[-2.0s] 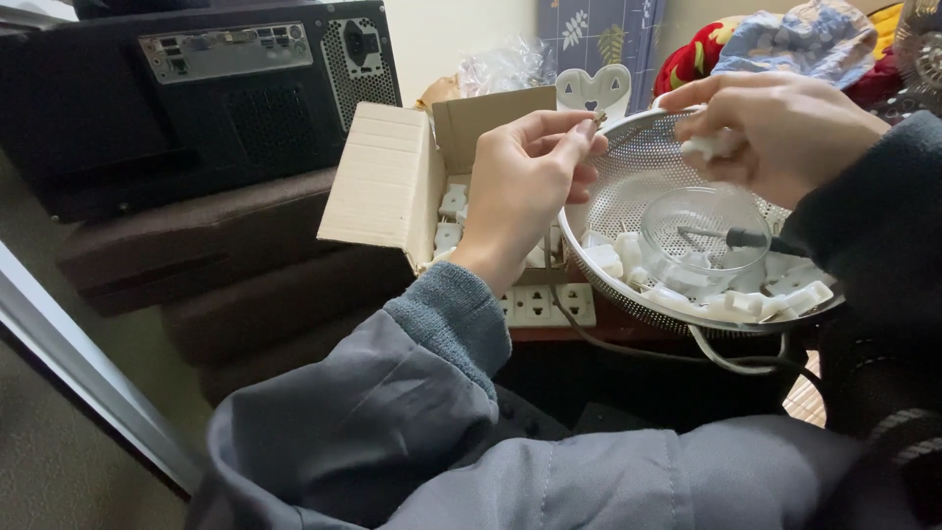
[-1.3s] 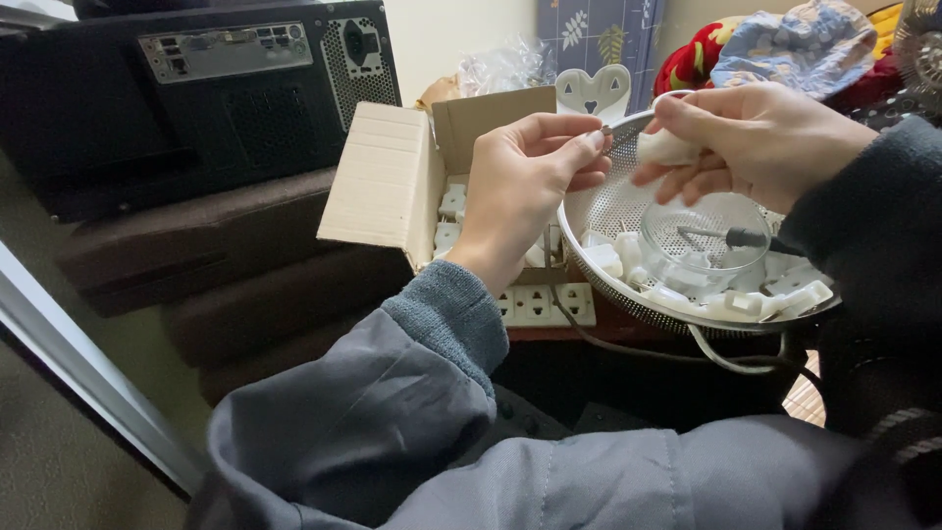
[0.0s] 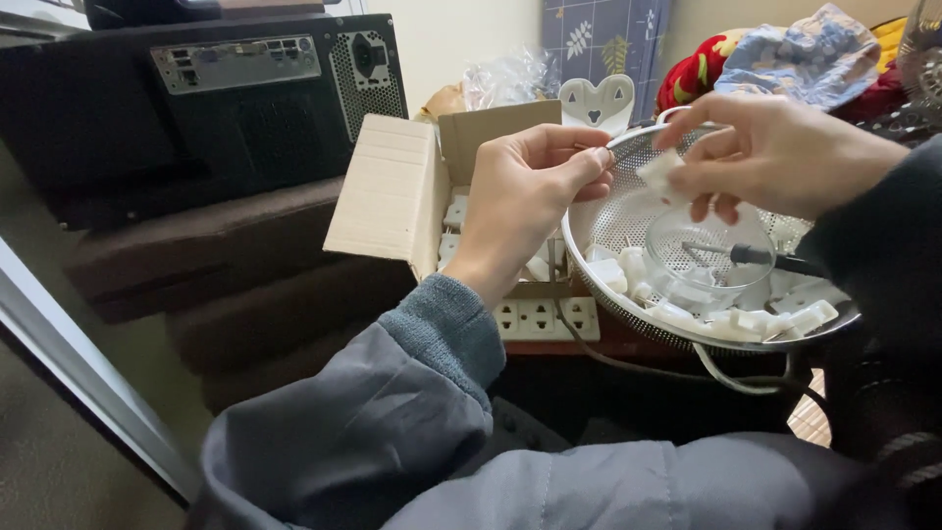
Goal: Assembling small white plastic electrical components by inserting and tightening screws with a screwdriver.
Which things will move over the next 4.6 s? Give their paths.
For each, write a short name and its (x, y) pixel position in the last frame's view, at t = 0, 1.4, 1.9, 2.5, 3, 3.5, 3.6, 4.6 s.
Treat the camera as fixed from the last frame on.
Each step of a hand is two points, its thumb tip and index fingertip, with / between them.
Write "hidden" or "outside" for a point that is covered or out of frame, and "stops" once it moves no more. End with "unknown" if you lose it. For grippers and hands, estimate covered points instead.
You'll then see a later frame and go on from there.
white plastic plug cover half: (664, 175) hidden hidden (703, 295) stops
white plastic plug base half: (692, 289) hidden hidden (671, 196) (639, 181) (659, 160) (655, 164) hidden
metal plug pin: (609, 147) (586, 147) (586, 142) (586, 138) (593, 135) (585, 126) (588, 125) (619, 135)
left hand: (603, 163)/(607, 144) (606, 161)/(610, 150) (602, 162)/(608, 140) (598, 158)/(597, 125) (606, 157)/(609, 130) (598, 148)/(593, 101) (599, 146)/(599, 107) (626, 161)/(619, 125)
right hand: (677, 184)/(662, 158) (704, 244)/(688, 253) (700, 277)/(677, 281) (677, 190)/(702, 185) (645, 177)/(631, 162) (664, 155)/(645, 148) (655, 154)/(649, 153) (639, 155)/(639, 155)

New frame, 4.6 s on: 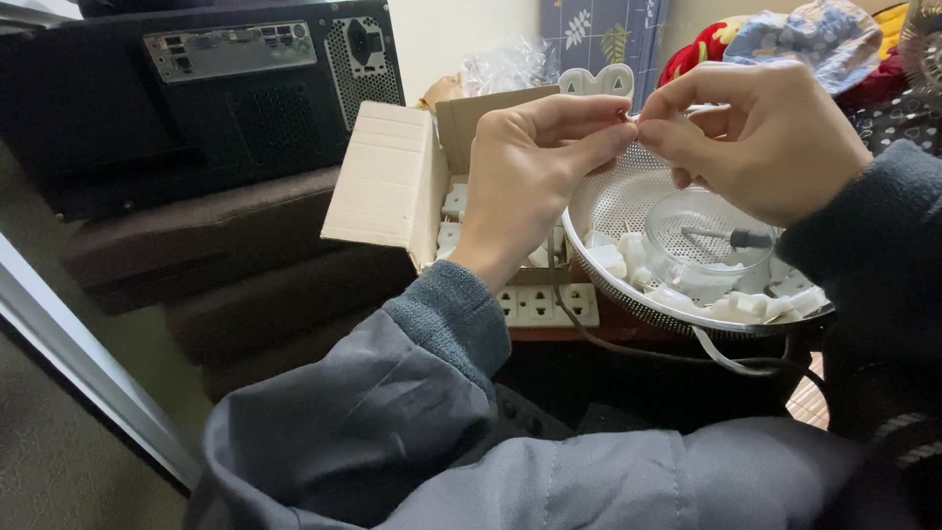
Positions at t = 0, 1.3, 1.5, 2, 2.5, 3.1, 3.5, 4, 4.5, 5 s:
white plastic plug base half: hidden (636, 142) (633, 142) (629, 152) (627, 150) (631, 152) (627, 150) (622, 154) (613, 154) (614, 152)
metal plug pin: (624, 116) (609, 117) (599, 117) (592, 126) (589, 119) (590, 118) (600, 135) (584, 125) (575, 126) (574, 124)
left hand: (632, 144)/(624, 106) (619, 138)/(613, 126) (611, 132)/(606, 125) (605, 142)/(601, 104) (603, 139)/(603, 114) (604, 133)/(608, 114) (593, 125)/(605, 100) (599, 143)/(601, 112) (592, 135)/(593, 119) (592, 135)/(593, 120)
right hand: (644, 138)/(645, 138) (643, 151)/(623, 114) (644, 152)/(620, 116) (643, 159)/(623, 115) (643, 152)/(628, 113) (642, 143)/(619, 115) (644, 146)/(622, 112) (665, 131)/(641, 122) (692, 276)/(677, 276) (694, 262)/(710, 282)

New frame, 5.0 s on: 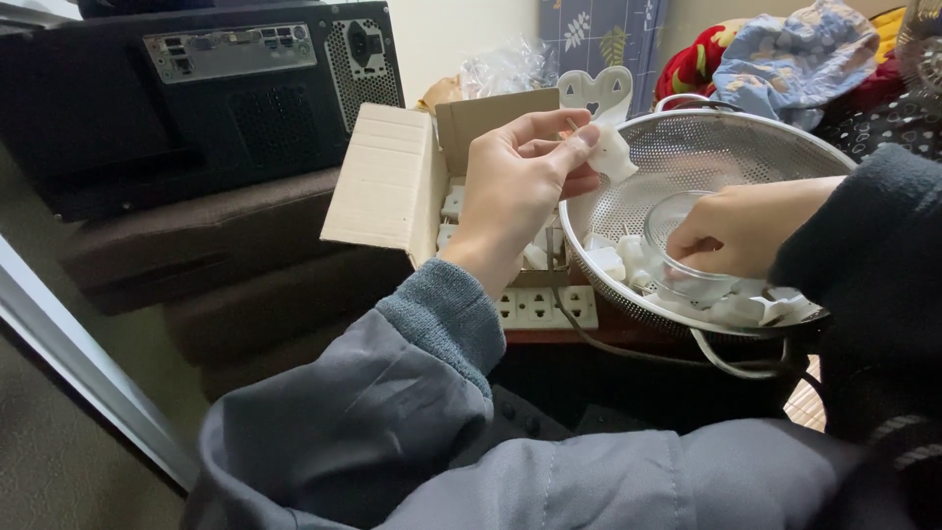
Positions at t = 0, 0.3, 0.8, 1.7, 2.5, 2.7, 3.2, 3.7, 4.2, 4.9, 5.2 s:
white plastic plug base half: (612, 153) (612, 154) (613, 154) (614, 156) (624, 174) (625, 178) (631, 180) (630, 181) (630, 181) (624, 171) (625, 173)
metal plug pin: (573, 125) (572, 126) (573, 127) (576, 128) (594, 140) (596, 144) (600, 143) (599, 143) (599, 145) (586, 143) (592, 139)
metal plug pin: hidden hidden hidden hidden (637, 123) (627, 143) (625, 140) (628, 145) (640, 130) (657, 108) (641, 129)
left hand: (591, 137)/(592, 121) (590, 138)/(591, 121) (592, 137)/(593, 122) (592, 138)/(595, 125) (610, 155)/(618, 127) (615, 160)/(621, 142) (622, 161)/(626, 141) (619, 158)/(625, 140) (619, 156)/(622, 144) (610, 157)/(609, 140) (615, 159)/(621, 143)
right hand: (693, 263)/(708, 283) (678, 280)/(695, 290) (675, 269)/(686, 284) (682, 249)/(674, 258) (670, 134)/(668, 123) (653, 152)/(650, 144) (649, 154)/(650, 147) (646, 164)/(647, 152) (645, 164)/(641, 152) (675, 133)/(664, 124) (650, 158)/(640, 150)

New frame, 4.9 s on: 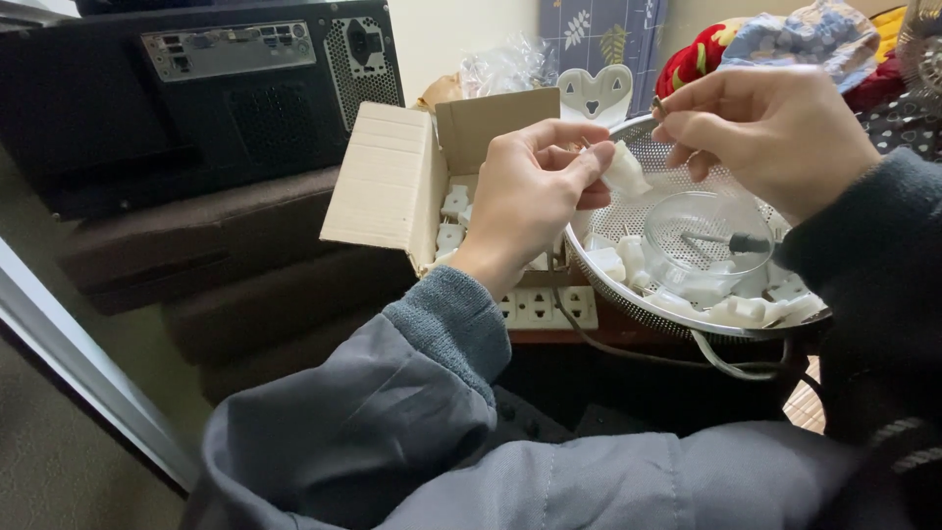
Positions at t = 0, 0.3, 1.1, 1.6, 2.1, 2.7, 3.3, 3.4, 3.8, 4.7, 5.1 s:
white plastic plug base half: (624, 171) (625, 173) (649, 175) (640, 173) (641, 170) (647, 171) (640, 168) stops
metal plug pin: (586, 143) (592, 139) (611, 136) (606, 133) (605, 133) (611, 133) (606, 126) stops
metal plug pin: (656, 107) (641, 128) (647, 124) (633, 122) (635, 121) (644, 115) (634, 119) (632, 119) (638, 111) (640, 116) (635, 118)
left hand: (609, 157)/(608, 140) (615, 158)/(621, 142) (635, 156)/(636, 133) (631, 149)/(626, 95) (631, 148)/(634, 100) (636, 149)/(641, 95) (624, 147)/(631, 95) (622, 145)/(630, 95) (633, 143)/(633, 79) (636, 151)/(637, 93) (627, 146)/(628, 101)
right hand: (675, 132)/(664, 123) (650, 158)/(640, 150) (651, 154)/(646, 141) (645, 151)/(641, 136) (647, 147)/(645, 138) (653, 140)/(653, 126) (648, 143)/(650, 136) (648, 143)/(648, 134) (650, 136)/(636, 145) (651, 143)/(632, 149) (648, 137)/(622, 146)

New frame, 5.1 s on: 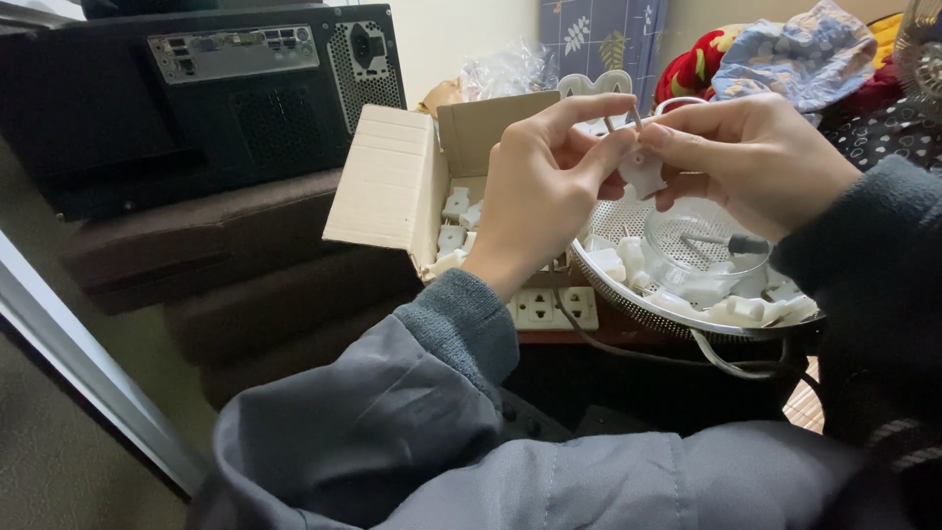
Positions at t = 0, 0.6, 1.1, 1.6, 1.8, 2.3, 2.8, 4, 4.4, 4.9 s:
white plastic plug cover half: (709, 284) (709, 284) (709, 284) (709, 284) (709, 284) (709, 284) (709, 284) (709, 284) (706, 282) (671, 154)
white plastic plug base half: (640, 171) (640, 179) (640, 183) (634, 192) (630, 194) (632, 191) (632, 193) (619, 183) stops
metal plug pin: (609, 125) (606, 140) (608, 144) (602, 152) hidden hidden hidden (578, 153) (572, 159) (570, 161)
metal plug pin: (637, 118) (634, 132) (633, 135) (624, 143) (620, 142) (616, 145) (612, 148) (593, 144) (587, 148) (586, 148)
left hand: (630, 145)/(631, 100) (619, 148)/(628, 119) (624, 161)/(624, 122) (628, 158)/(628, 158) (625, 162)/(624, 154) (624, 162)/(626, 163) (627, 166)/(626, 191) (601, 155)/(604, 184) (600, 160)/(601, 193) (596, 162)/(600, 187)
right hand: (651, 136)/(625, 146) (650, 145)/(626, 158) (649, 154)/(630, 164) (639, 162)/(621, 175) (644, 167)/(625, 171) (646, 167)/(623, 165) (649, 178)/(621, 161) (729, 267)/(682, 276) (703, 267)/(683, 268) (674, 155)/(665, 127)

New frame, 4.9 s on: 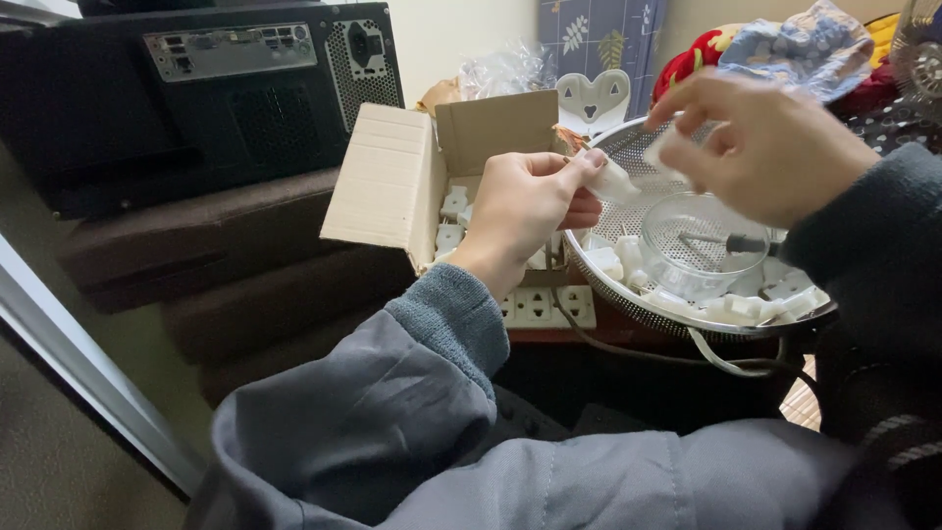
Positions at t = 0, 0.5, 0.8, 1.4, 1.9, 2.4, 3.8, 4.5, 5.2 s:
white plastic plug cover half: (670, 152) (629, 153) (632, 139) (632, 146) (618, 146) (614, 144) (594, 152) (602, 152) (604, 152)
white plastic plug base half: (612, 181) (605, 172) (608, 167) (616, 161) (609, 159) (606, 157) (601, 160) (608, 161) (610, 161)
metal plug pin: (568, 159) (570, 150) hidden hidden hidden hidden (568, 124) (579, 123) (581, 122)
metal plug pin: (584, 146) hidden hidden hidden hidden hidden (592, 114) (602, 115) (604, 115)
left hand: (595, 159)/(598, 185) (594, 148)/(603, 176) (590, 147)/(601, 167) (588, 143)/(603, 153) (580, 140)/(600, 145) (576, 132)/(600, 143) (584, 148)/(581, 130) (594, 150)/(589, 133) (595, 149)/(597, 132)
right hand: (672, 152)/(664, 124) (621, 185)/(619, 131) (628, 168)/(636, 115) (622, 167)/(622, 124) (634, 161)/(630, 134) (632, 162)/(629, 134) (717, 244)/(706, 243) (677, 274)/(698, 289) (677, 272)/(676, 270)

